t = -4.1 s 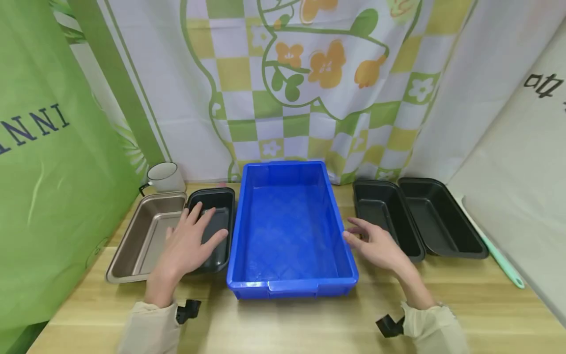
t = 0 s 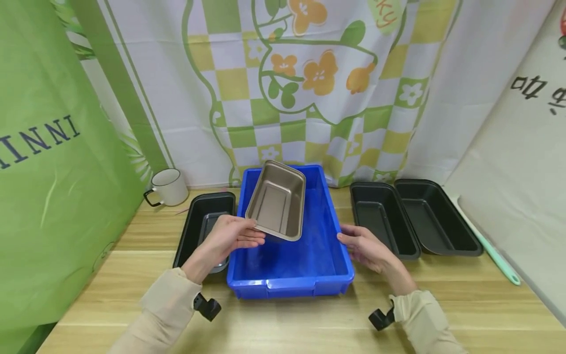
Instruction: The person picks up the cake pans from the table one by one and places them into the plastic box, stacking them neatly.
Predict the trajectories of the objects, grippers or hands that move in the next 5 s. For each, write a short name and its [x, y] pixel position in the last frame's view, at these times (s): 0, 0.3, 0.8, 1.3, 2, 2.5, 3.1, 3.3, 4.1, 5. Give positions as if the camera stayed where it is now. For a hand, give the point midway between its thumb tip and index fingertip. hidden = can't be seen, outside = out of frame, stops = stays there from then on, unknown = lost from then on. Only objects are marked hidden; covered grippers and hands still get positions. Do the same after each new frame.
gold loaf pan: [277, 201] [281, 209] [281, 217] [278, 217] stops
left hand: [263, 225] [268, 228] [261, 239] [256, 247] [249, 230] [227, 222] [184, 244] [172, 254] [189, 274] [196, 271]

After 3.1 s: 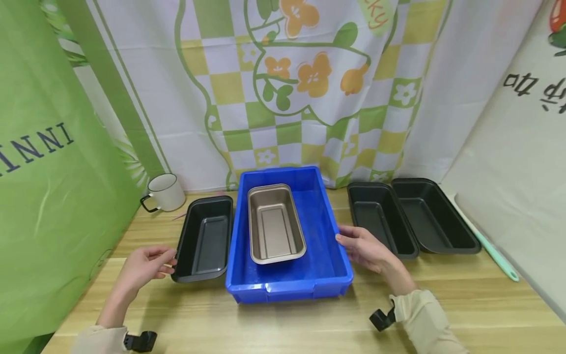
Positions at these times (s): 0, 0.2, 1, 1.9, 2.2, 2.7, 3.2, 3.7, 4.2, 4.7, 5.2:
black loaf pan: [204, 238] [204, 238] [204, 238] [207, 238] [205, 238] [196, 226] [201, 208] [216, 194] [245, 195] [267, 212] [271, 215]
left hand: [181, 249] [169, 260] [187, 279] [194, 276] [193, 274] [185, 263] [191, 249] [204, 235] [230, 230] [247, 233] [248, 243]

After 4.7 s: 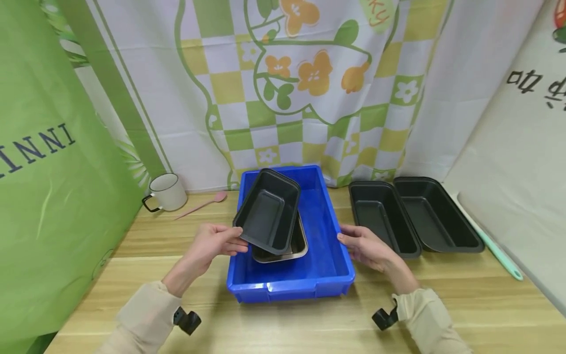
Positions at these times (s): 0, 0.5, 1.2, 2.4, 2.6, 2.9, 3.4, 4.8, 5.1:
black loaf pan: [268, 211] [272, 214] [278, 218] stops
left hand: [248, 232] [249, 243] [260, 250] [232, 231] [238, 234] [243, 235] stops

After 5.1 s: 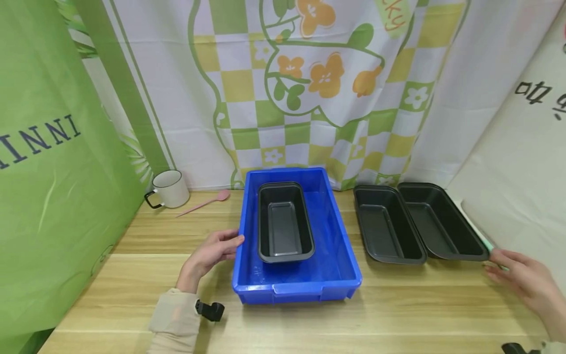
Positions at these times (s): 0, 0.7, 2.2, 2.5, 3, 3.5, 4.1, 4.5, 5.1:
black loaf pan: [442, 221] [441, 222] [449, 199] [428, 189] [388, 181] [344, 183] [308, 198] [294, 207] [286, 215]

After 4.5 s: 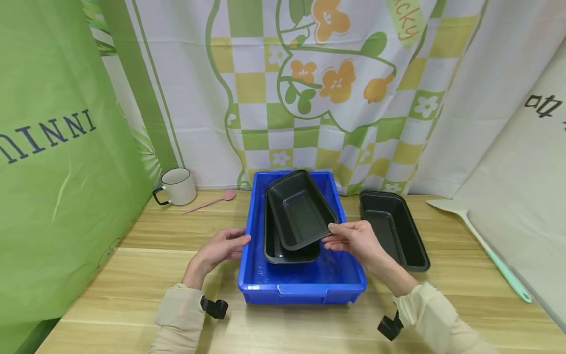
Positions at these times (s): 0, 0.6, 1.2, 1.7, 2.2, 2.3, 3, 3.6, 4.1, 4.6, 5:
black loaf pan: [302, 209] [293, 217] [288, 218] stops
right hand: [329, 228] [321, 242] [319, 246] [326, 227] [358, 229] [368, 230] [429, 240] [431, 257] [424, 266] stops

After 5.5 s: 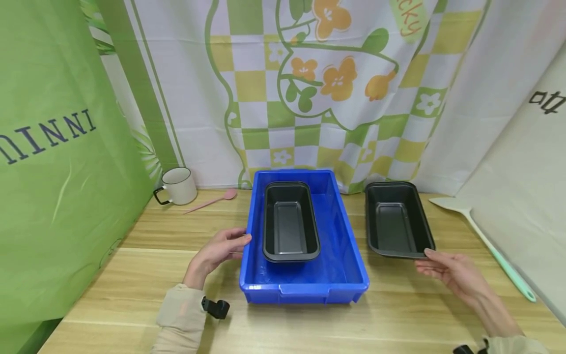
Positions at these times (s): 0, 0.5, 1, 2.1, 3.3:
black loaf pan: [398, 219] [391, 205] [373, 192] [306, 204] [292, 213]
right hand: [423, 254] [416, 244] [400, 233] [337, 230] [321, 241]

